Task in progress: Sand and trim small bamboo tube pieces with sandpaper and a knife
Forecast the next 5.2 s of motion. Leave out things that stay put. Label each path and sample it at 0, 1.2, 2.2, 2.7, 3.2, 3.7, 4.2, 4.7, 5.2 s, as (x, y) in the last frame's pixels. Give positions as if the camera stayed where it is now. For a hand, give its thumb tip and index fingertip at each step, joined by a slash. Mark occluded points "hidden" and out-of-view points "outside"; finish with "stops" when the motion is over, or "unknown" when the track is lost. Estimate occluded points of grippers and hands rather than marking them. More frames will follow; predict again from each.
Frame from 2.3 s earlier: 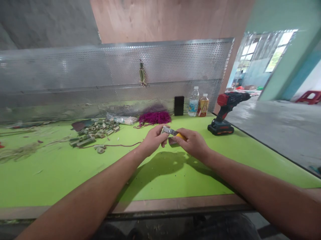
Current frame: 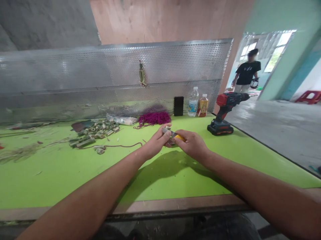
yellow utility knife: (178, 137) (178, 136) (179, 135) (179, 137) (179, 136) (251, 108) (179, 136) stops
left hand: (172, 130)/(172, 127) (173, 132)/(171, 132) (172, 131)/(170, 133) (172, 133)/(171, 129) (173, 131)/(170, 134) (167, 130)/(170, 127) (168, 135)/(170, 126) (174, 136)/(172, 127) (175, 133)/(172, 135)
right hand: (174, 138)/(176, 140) (174, 138)/(177, 139) (174, 137)/(176, 139) (174, 138)/(176, 139) (174, 138)/(177, 140) (266, 98)/(250, 98) (174, 138)/(175, 138) (173, 139)/(177, 140) (175, 138)/(177, 138)

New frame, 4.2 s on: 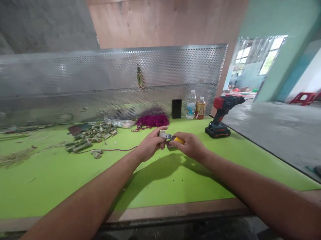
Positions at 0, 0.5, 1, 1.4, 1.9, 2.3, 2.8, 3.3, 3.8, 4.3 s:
yellow utility knife: (177, 139) (177, 140) (177, 140) (177, 140) (177, 138) (178, 141) (177, 141) (180, 133) (178, 141) (178, 140)
left hand: (166, 138)/(168, 129) (172, 139)/(170, 130) (173, 136)/(169, 138) (172, 138)/(169, 133) (172, 136)/(168, 139) (171, 138)/(170, 133) (172, 137)/(170, 131) (171, 134)/(169, 137) (170, 140)/(170, 133) (170, 138)/(171, 131)
right hand: (171, 141)/(173, 141) (171, 143)/(175, 143) (172, 141)/(175, 141) (171, 143)/(175, 144) (173, 141)/(176, 142) (172, 143)/(175, 144) (172, 143)/(175, 144) (176, 135)/(179, 136) (172, 142)/(175, 144) (171, 143)/(175, 144)

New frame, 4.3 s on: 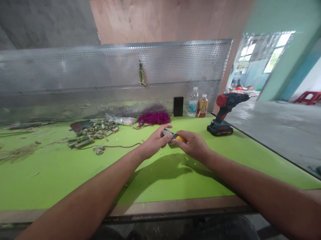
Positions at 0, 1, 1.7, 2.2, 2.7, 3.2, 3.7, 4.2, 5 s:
left hand: (173, 136)/(173, 128) (173, 133)/(172, 128) (173, 133)/(172, 131) (174, 134)/(171, 130) (174, 133)/(172, 134) (174, 133)/(171, 135) (175, 135)/(171, 134) (175, 135)/(171, 136) (174, 135)/(172, 132)

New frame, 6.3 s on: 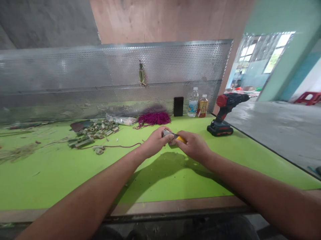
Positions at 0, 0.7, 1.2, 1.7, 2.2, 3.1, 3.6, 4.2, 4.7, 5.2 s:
yellow utility knife: (180, 139) (190, 126) (184, 130) (181, 134) (179, 137) stops
left hand: (174, 135)/(171, 134) (161, 124)/(166, 130) (171, 137)/(172, 129) (169, 132)/(170, 125) (170, 136)/(170, 127) (173, 134)/(172, 131) (173, 132)/(171, 133) (172, 133)/(172, 128) stops
right hand: (173, 140)/(179, 143) (183, 126)/(187, 129) (179, 131)/(180, 132) (176, 136)/(177, 136) (174, 140)/(176, 141) (173, 139)/(176, 141) stops

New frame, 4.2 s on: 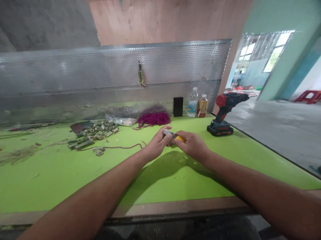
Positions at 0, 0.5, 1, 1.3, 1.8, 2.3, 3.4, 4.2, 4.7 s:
yellow utility knife: (179, 138) (179, 138) (179, 137) (180, 135) (179, 139) (179, 139) (180, 138) (181, 134) (203, 137)
right hand: (173, 140)/(177, 142) (173, 140)/(177, 142) (174, 139)/(179, 142) (174, 138)/(179, 140) (173, 140)/(177, 142) (173, 140)/(176, 141) (174, 140)/(177, 140) (176, 134)/(179, 135) (189, 135)/(183, 128)

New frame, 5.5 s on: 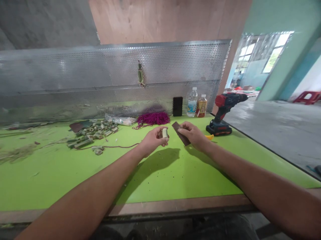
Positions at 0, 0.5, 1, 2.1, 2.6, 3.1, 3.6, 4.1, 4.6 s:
small bamboo tube piece: (165, 133) (168, 138) (167, 141) (167, 141) (168, 138) (167, 139) (166, 141) stops
dark brown sandpaper piece: (181, 133) (172, 132) (169, 136) (170, 134) (171, 132) (170, 132) (168, 136) stops
left hand: (169, 139)/(167, 129) (174, 145)/(173, 136) (173, 145)/(172, 137) (173, 147)/(172, 141) (173, 146)/(172, 139) (173, 146)/(171, 139) (172, 146)/(170, 141) (172, 148)/(170, 143) (172, 149)/(169, 144)
right hand: (179, 130)/(180, 131) (174, 137)/(172, 137) (171, 140)/(169, 142) (172, 139)/(170, 141) (172, 137)/(170, 139) (171, 139)/(169, 141) (171, 141)/(168, 141) stops

